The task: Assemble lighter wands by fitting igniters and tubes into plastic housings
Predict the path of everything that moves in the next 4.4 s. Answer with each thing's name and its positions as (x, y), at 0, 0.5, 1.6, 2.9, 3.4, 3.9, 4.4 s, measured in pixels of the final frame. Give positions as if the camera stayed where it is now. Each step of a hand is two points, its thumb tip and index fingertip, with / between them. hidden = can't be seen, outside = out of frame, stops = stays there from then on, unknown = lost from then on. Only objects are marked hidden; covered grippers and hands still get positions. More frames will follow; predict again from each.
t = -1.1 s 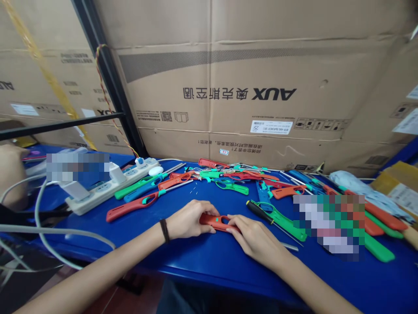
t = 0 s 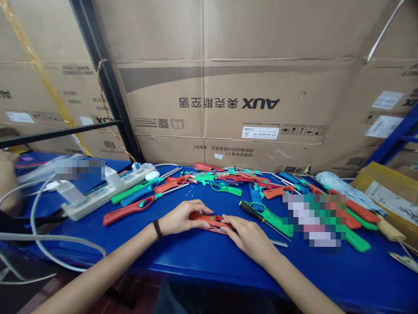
red lighter housing cover: (209, 219) (211, 214) (207, 208) (210, 208) (214, 225) stops
left hand: (211, 228)/(215, 214) (207, 214)/(211, 212) (229, 235)/(230, 228) (210, 210)/(204, 208) (209, 235)/(221, 221) (211, 236)/(220, 225) (211, 233)/(220, 221)
right hand: (225, 228)/(220, 220) (245, 232)/(241, 230) (243, 233)/(235, 229) stops

